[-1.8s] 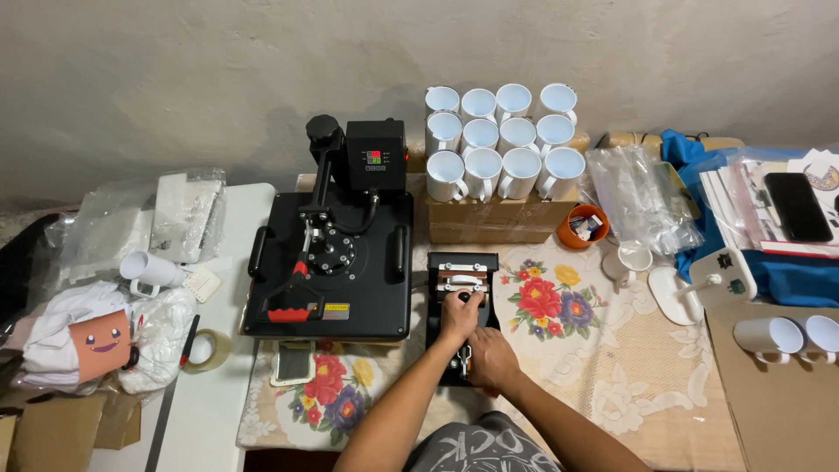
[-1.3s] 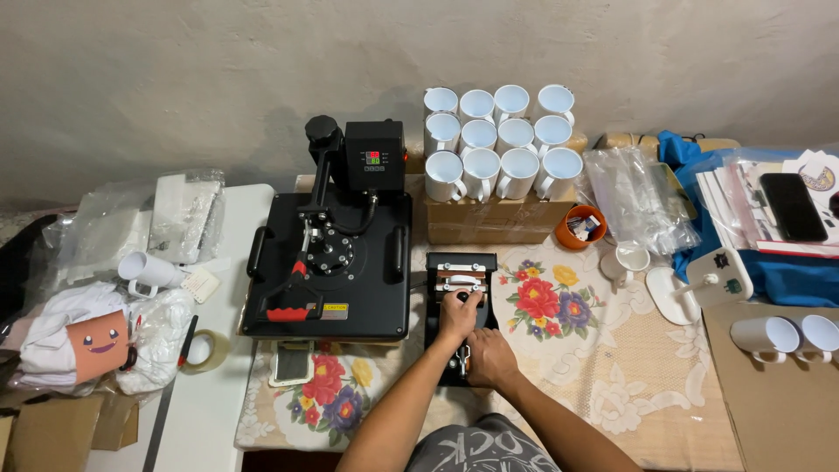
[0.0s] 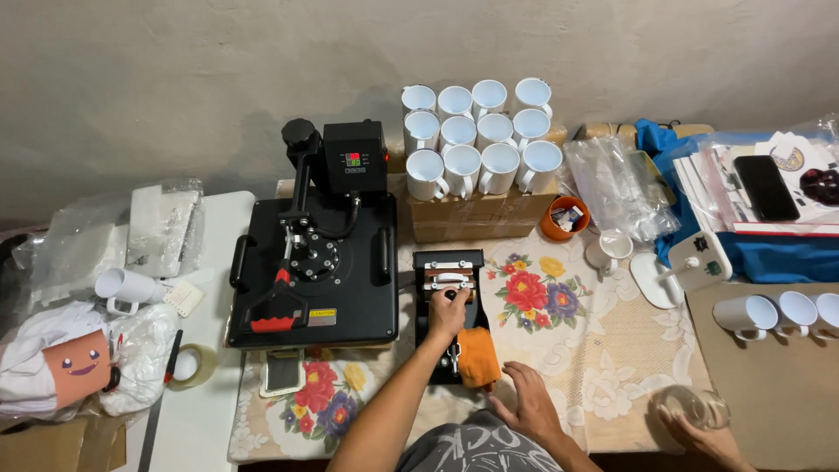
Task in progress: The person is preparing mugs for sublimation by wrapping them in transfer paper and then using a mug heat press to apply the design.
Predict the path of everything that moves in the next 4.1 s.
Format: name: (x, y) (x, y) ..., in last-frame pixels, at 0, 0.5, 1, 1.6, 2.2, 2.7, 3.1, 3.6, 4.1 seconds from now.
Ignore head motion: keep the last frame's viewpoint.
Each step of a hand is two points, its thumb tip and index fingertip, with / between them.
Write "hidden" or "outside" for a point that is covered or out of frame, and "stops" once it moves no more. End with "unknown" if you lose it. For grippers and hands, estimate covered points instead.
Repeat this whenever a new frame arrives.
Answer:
clear drinking glass: (692, 408) (692, 408) (654, 379) (652, 379) (595, 326) (586, 315) (557, 384) (538, 439) (516, 457)
right hand: (487, 397)/(500, 366) (588, 403)/(611, 415) (630, 385)/(674, 405) (624, 376)/(673, 384) (564, 347)/(597, 313) (532, 356)/(560, 279) (521, 440)/(527, 310) outside/(539, 376) (577, 471)/(557, 437)

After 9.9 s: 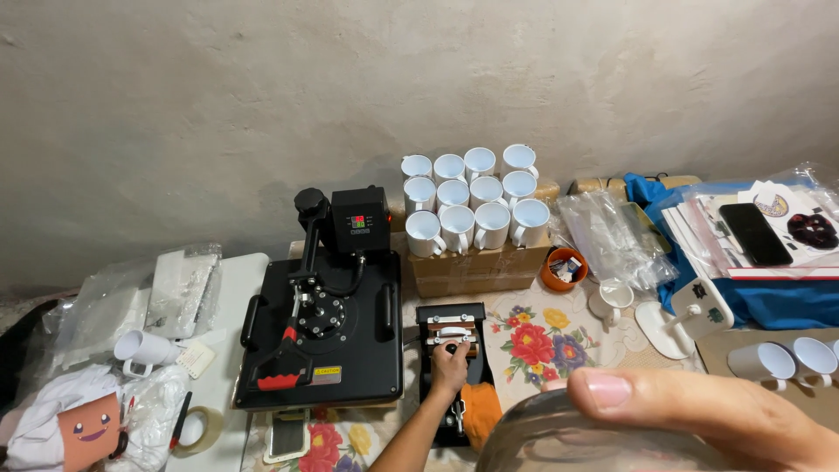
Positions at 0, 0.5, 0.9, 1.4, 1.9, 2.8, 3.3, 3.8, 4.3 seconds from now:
clear drinking glass: hidden (594, 424) (584, 340) (601, 373) (598, 394) stops
orange cloth: (480, 410) (480, 410) (480, 410) (480, 410) (480, 410) hidden hidden (466, 409) (502, 402)
black-handled mug press lever: (451, 350) (449, 352) (450, 354) (453, 355) (453, 354) (454, 354) (458, 400) (461, 466) (465, 468)
left hand: (467, 340)/(458, 361) (466, 343)/(459, 364) (468, 344)/(460, 365) (470, 344)/(462, 367) (470, 344)/(463, 365) (471, 344)/(465, 365) (482, 390)/(474, 411) outside (504, 467)/outside

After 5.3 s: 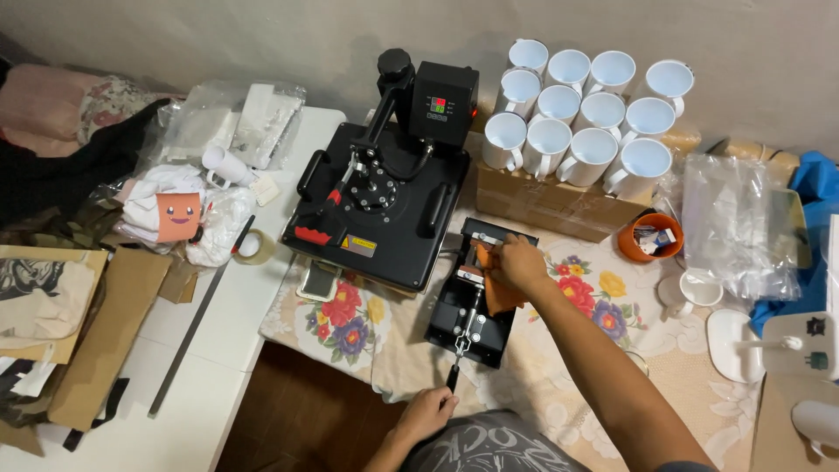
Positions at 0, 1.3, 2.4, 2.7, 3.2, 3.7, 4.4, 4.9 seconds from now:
orange cloth: (498, 282) (562, 435) outside outside outside outside outside (745, 427)
white mug: (477, 260) (555, 413) outside outside outside outside outside outside
brown wrapping sheet: hidden (530, 400) (543, 349) stops
left hand: (458, 399)/(447, 413) (524, 386)/(521, 382) (563, 440)/(565, 434) outside outside outside (591, 453)/(585, 459) (537, 434)/(532, 441)
right hand: (489, 271)/(495, 260) (574, 425)/(577, 409) outside outside outside outside outside/(751, 451) (705, 372)/(717, 355)

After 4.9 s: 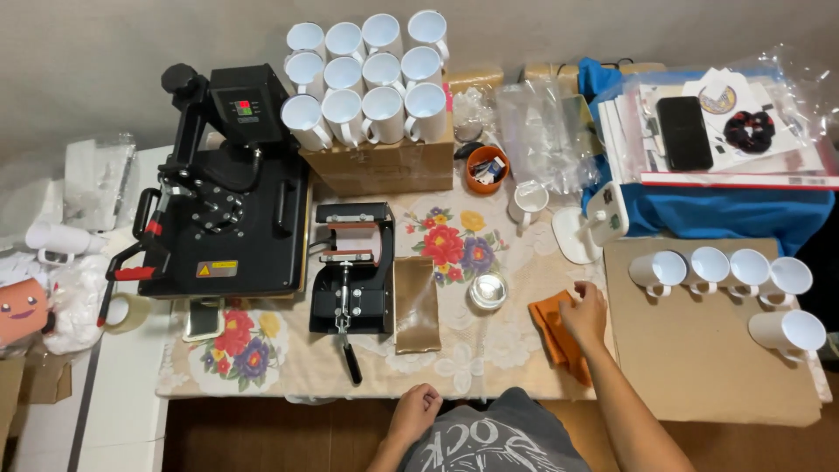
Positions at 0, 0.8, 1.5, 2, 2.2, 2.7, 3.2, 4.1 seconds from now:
orange cloth: (561, 334) (569, 374) stops
brown wrapping sheet: (417, 304) (417, 304) (419, 308) (421, 272) (409, 272) (410, 303) (420, 303) (441, 322)
white mug: (425, 111) (450, 134) (452, 319) (439, 299) (437, 290) (440, 274) (429, 274) (437, 296)
left hand: (441, 396)/(438, 404) (437, 406)/(434, 412) (421, 337)/(419, 344) (413, 317)/(417, 317) (398, 307)/(402, 309) (422, 311)/(415, 319) (426, 308)/(425, 310) (434, 298)/(433, 271)
right hand: (566, 301)/(575, 284) (423, 161)/(428, 161) (476, 333)/(474, 331) (482, 316)/(478, 309) (487, 303)/(487, 297) (480, 299)/(478, 293) (469, 305)/(464, 292) (471, 313)/(466, 312)

